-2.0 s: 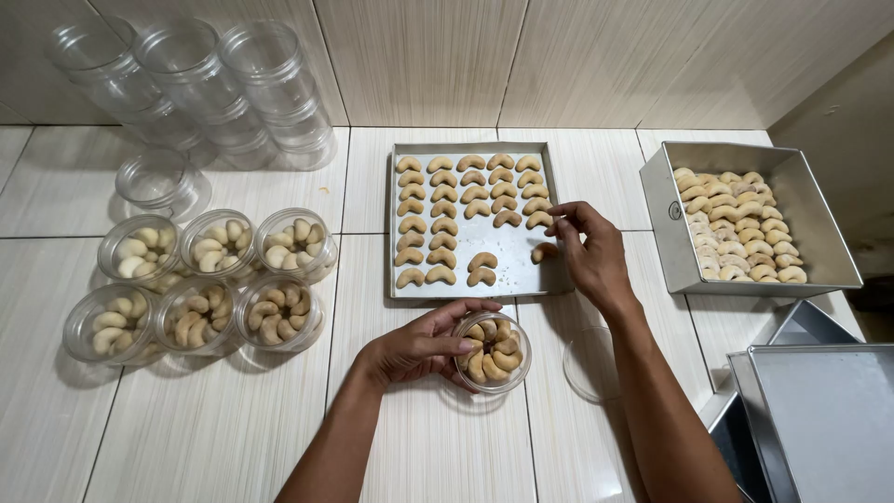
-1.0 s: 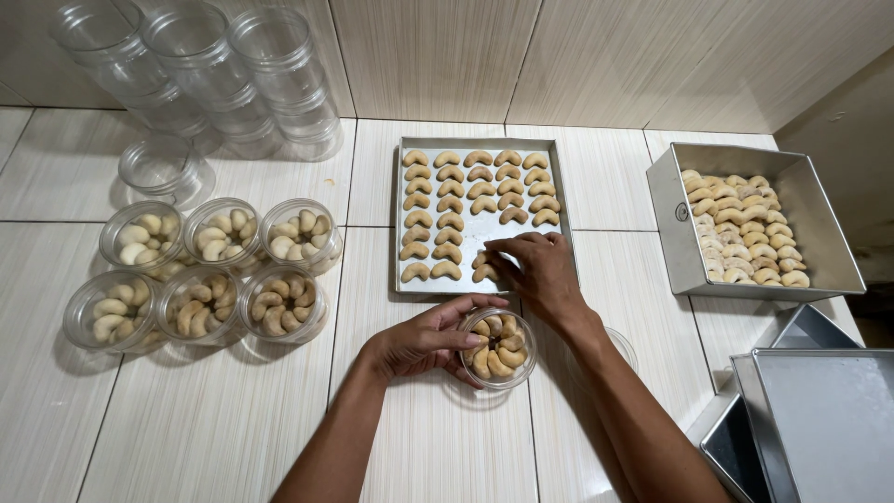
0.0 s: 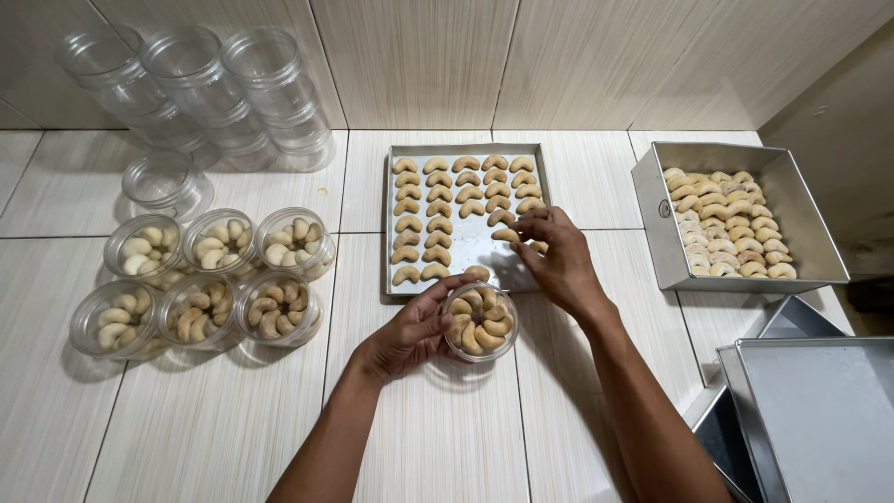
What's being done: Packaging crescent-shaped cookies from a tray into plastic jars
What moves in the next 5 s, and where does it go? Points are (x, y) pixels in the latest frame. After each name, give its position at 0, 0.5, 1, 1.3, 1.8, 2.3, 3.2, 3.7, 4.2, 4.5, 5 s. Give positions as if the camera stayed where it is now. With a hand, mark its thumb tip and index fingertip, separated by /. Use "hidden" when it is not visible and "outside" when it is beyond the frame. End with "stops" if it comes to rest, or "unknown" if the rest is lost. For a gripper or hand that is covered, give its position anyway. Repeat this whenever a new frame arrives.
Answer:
clear plastic jar of cookies: (478, 323) (472, 311) (468, 302) (467, 303) (464, 308) (465, 308) (482, 327) (479, 324) (472, 320) (476, 335) (473, 341)
crescent cookie: (506, 235) (518, 230) (492, 266) (475, 284) hidden hidden hidden hidden hidden hidden hidden
left hand: (452, 316)/(476, 279) (440, 303)/(465, 263) (428, 297)/(454, 257) (430, 295)/(458, 256) (437, 299)/(462, 260) (439, 298)/(463, 263) (458, 313)/(478, 280) (458, 316)/(480, 277) (451, 314)/(472, 274) (456, 334)/(475, 290) (452, 331)/(478, 298)
right hand: (516, 244)/(511, 226) (523, 245)/(517, 222) (503, 274)/(493, 253) (486, 301)/(473, 287) (473, 301)/(464, 285) (465, 307)/(452, 292) (515, 233)/(514, 247) (517, 260)/(510, 246) (514, 293)/(511, 256) (519, 320)/(517, 274) (510, 320)/(506, 282)

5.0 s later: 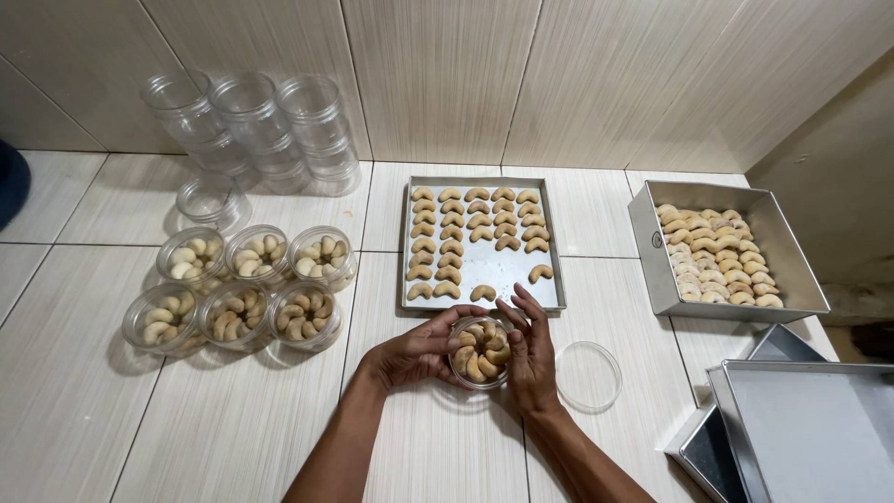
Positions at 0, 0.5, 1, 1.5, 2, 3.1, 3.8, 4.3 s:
clear plastic jar of cookies: (481, 352) (481, 349) (480, 353) (481, 369) (483, 378) (480, 373) (480, 370) (480, 359)
crescent cookie: (447, 289) (447, 289) (447, 289) (447, 289) (443, 289) (482, 266) (483, 274) (505, 275)
left hand: (462, 341)/(486, 314) (462, 337)/(488, 316) (464, 343)/(484, 315) (462, 350)/(493, 331) (465, 359)/(484, 346) (460, 355)/(492, 336) (460, 353)/(488, 333) (460, 341)/(486, 321)
right hand: (514, 334)/(512, 300) (514, 329)/(508, 300) (512, 329)/(504, 301) (493, 293)/(484, 282) (441, 293)/(444, 288) (486, 273)/(482, 260) (483, 274)/(482, 267) (510, 285)/(510, 264)

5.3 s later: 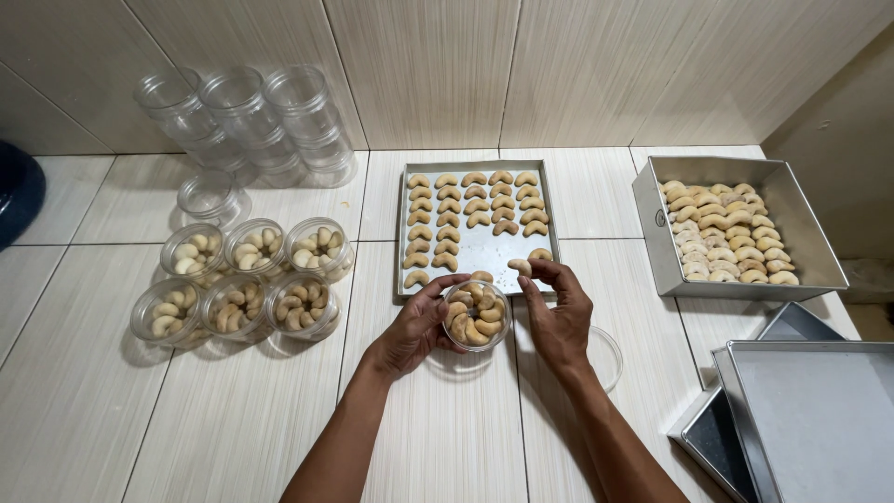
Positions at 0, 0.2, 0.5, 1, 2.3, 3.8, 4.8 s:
crescent cookie: (520, 265) (524, 264) (510, 279) (486, 295) hidden hidden hidden
left hand: (447, 300)/(469, 277) (448, 298)/(469, 276) (450, 295)/(467, 271) (468, 303)/(479, 276) (447, 290)/(471, 271) (457, 302)/(484, 275) (454, 315)/(479, 292)
right hand: (522, 278)/(529, 262) (528, 276)/(534, 260) (519, 290)/(525, 274) (496, 312)/(491, 296) (527, 288)/(519, 264) (507, 288)/(509, 255) (491, 301)/(494, 263)

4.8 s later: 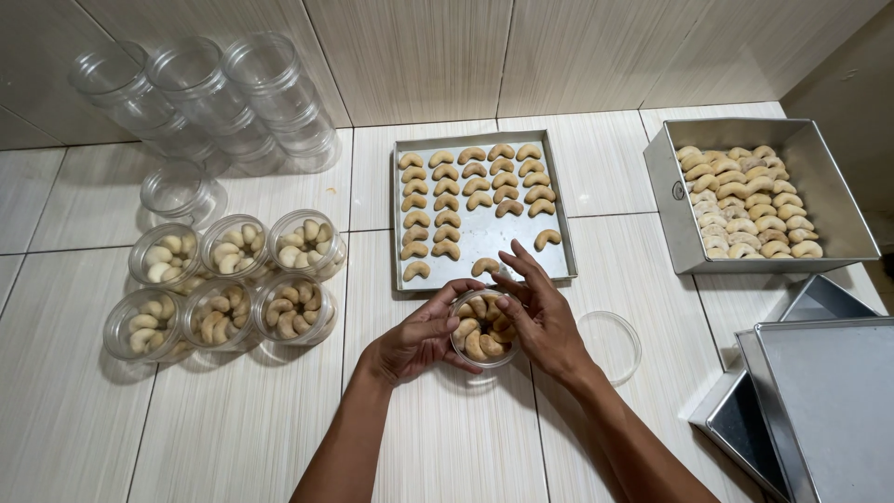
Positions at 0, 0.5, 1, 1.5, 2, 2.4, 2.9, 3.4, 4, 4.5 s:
clear plastic jar of cookies: (485, 328) (480, 335) (482, 345) stops
crescent cookie: (446, 249) (446, 249) (446, 249) (438, 250) (461, 234) (482, 230) (490, 241) stops
left hand: (459, 317)/(484, 286) (459, 331)/(484, 293) (461, 335)/(487, 302) stops
right hand: (498, 297)/(499, 253) (492, 304)/(489, 259) (504, 276)/(491, 261) (442, 249)/(439, 249) (450, 243)/(448, 237) (489, 233)/(483, 225) (510, 250)/(502, 234) (524, 242)/(515, 228) (513, 243)/(502, 232) (496, 246)/(492, 237)

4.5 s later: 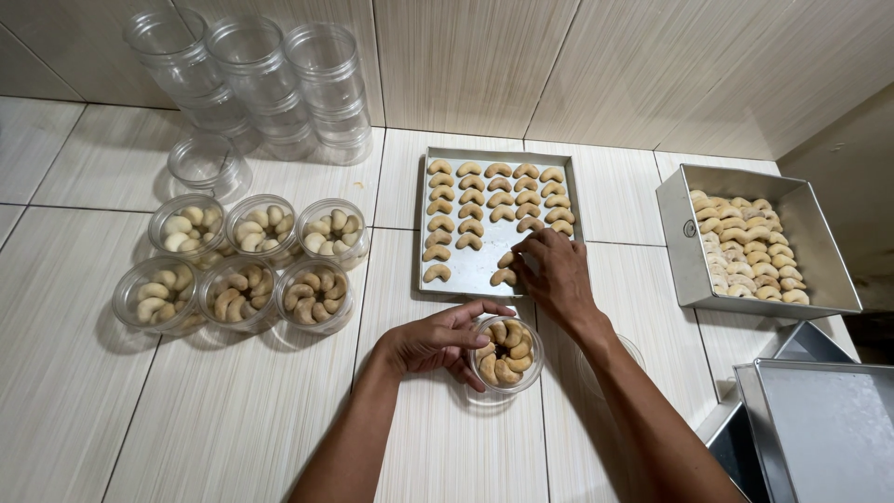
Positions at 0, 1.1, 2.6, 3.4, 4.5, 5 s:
clear plastic jar of cookies: (504, 354) (504, 329) (506, 320) (509, 325) stops
crescent cookie: (507, 258) (547, 264) (501, 302) hidden hidden hidden
left hand: (488, 341)/(510, 316) (485, 313)/(503, 287) (491, 309)/(505, 279) stops
right hand: (516, 261)/(513, 252) (548, 274)/(557, 258) (505, 317)/(505, 306) (497, 320)/(498, 313) (549, 289)/(541, 283) (540, 263)/(544, 245)

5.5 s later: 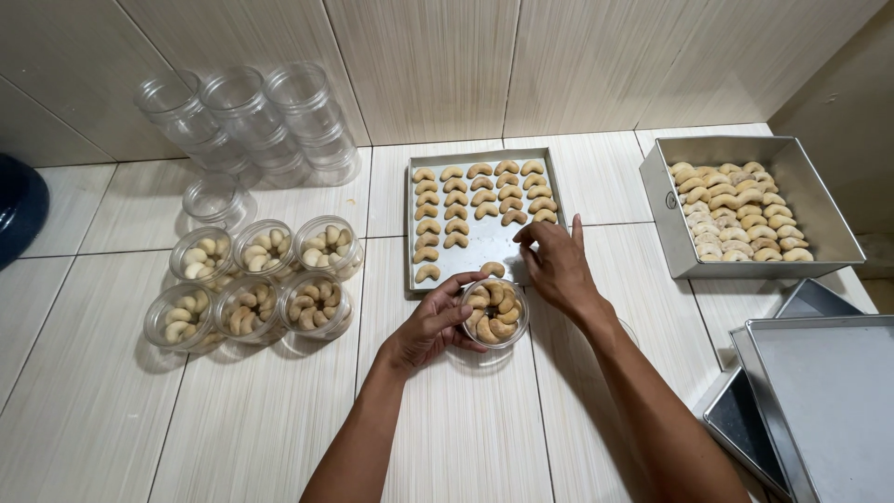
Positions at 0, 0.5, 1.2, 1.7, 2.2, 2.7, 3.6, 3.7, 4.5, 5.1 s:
clear plastic jar of cookies: (493, 313) (492, 311) (492, 311) (490, 310) (491, 308) (481, 303) (482, 295) (480, 293) (494, 318) (484, 312)
left hand: (473, 307)/(487, 276) (472, 306)/(484, 275) (471, 306)/(486, 273) (469, 305)/(483, 272) (459, 292)/(478, 263) (444, 265)/(479, 291) (446, 272)/(478, 287) (441, 270)/(481, 284) (468, 284)/(489, 279) (456, 280)/(497, 277)
right hand: (525, 252)/(517, 244) (523, 251)/(513, 245) (524, 246)/(510, 243) (523, 252)/(514, 245) (528, 245)/(517, 230) (516, 250)/(506, 238) (534, 245)/(513, 231) (538, 246)/(523, 226) (569, 360)/(601, 308) (559, 366)/(590, 309)

